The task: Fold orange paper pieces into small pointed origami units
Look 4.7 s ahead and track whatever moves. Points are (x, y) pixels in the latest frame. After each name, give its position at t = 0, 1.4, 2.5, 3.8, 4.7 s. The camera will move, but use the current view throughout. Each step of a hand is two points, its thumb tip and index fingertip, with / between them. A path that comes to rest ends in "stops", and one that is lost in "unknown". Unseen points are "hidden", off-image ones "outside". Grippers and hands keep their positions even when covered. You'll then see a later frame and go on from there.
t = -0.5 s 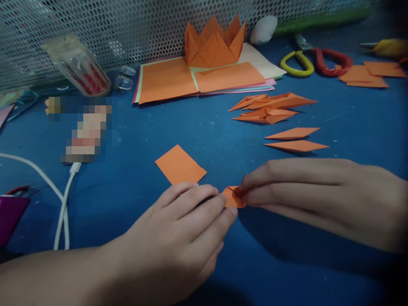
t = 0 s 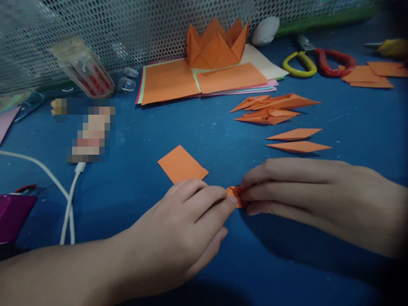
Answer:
left hand: (231, 221)/(235, 204) (208, 191)/(216, 205) (208, 193)/(227, 210) (210, 198)/(219, 203) (211, 193)/(216, 204)
right hand: (247, 192)/(240, 216) (240, 193)/(247, 212) (234, 188)/(235, 201) (238, 198)/(225, 198) (231, 187)/(229, 204)

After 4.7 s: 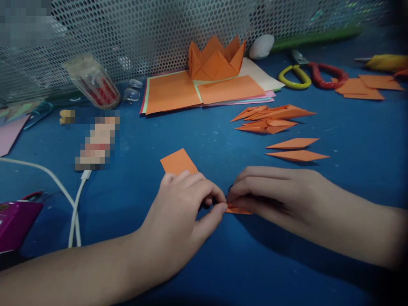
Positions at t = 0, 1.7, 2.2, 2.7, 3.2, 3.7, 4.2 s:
narrow pointed orange origami unit: (235, 208) (234, 207) (240, 206) (244, 207) (236, 202) (237, 189) (241, 195)
left hand: (216, 201)/(221, 212) (221, 217)/(211, 228) (222, 218)/(215, 230) (223, 234)/(231, 221) (218, 204)/(228, 197) (218, 196)/(213, 214) (222, 198)/(219, 219)

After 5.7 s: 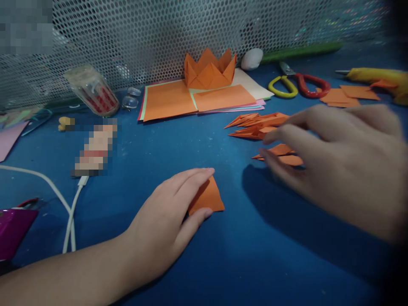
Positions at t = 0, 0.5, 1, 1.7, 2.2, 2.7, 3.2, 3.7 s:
small orange paper sheet: (205, 196) (218, 207) (229, 201) (229, 211) (222, 204) stops
left hand: (207, 203)/(213, 174) (216, 214)/(230, 180) (198, 199)/(217, 198) (217, 225)/(218, 209) (202, 202)/(215, 204) (213, 213)/(210, 219) (206, 219)/(214, 211) (205, 228)/(219, 216)

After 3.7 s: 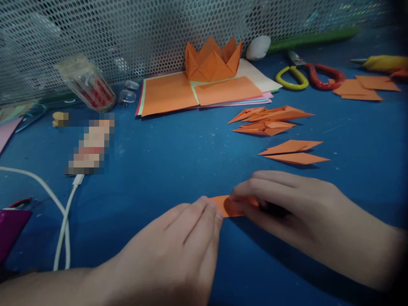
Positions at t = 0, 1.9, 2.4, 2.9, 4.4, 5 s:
small orange paper sheet: (228, 206) (224, 207) (224, 206) (227, 203) (246, 227) (256, 223)
left hand: (210, 236)/(223, 219) (196, 218)/(203, 232) (203, 216)/(221, 221) (210, 215)/(229, 214) (220, 235)/(220, 217) (219, 239)/(227, 228)

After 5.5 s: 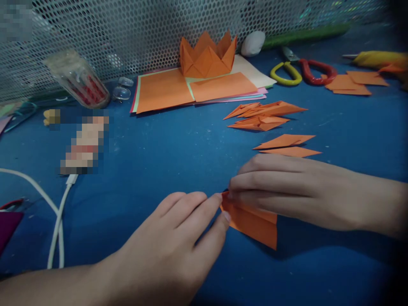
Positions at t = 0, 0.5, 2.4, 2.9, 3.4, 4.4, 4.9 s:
small orange paper sheet: (251, 216) (252, 216) (236, 196) (237, 190) (234, 192) (232, 190) (236, 188)
left hand: (215, 232)/(222, 218) (217, 230)/(226, 216) (213, 225)/(224, 215) (218, 226)/(224, 221) (216, 228)/(228, 220) (212, 232)/(228, 225) (221, 240)/(222, 241)
right hand: (253, 195)/(232, 207) (267, 191)/(237, 206) (241, 256)/(238, 225) unknown

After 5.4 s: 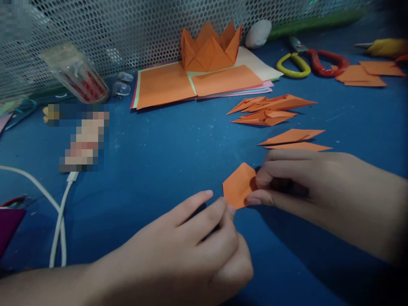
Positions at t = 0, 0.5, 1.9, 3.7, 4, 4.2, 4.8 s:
small orange paper sheet: (241, 185) (242, 186) (262, 210) (262, 205) (246, 194) (250, 196) (249, 195)
left hand: (232, 250)/(229, 240) (232, 250)/(238, 236) (225, 237)/(238, 213) (241, 259)/(243, 212) (241, 259)/(242, 217) (244, 262)/(244, 223) (244, 256)/(248, 224)
right hand: (247, 183)/(269, 197) (251, 182)/(262, 193) (237, 187)/(231, 197) unknown

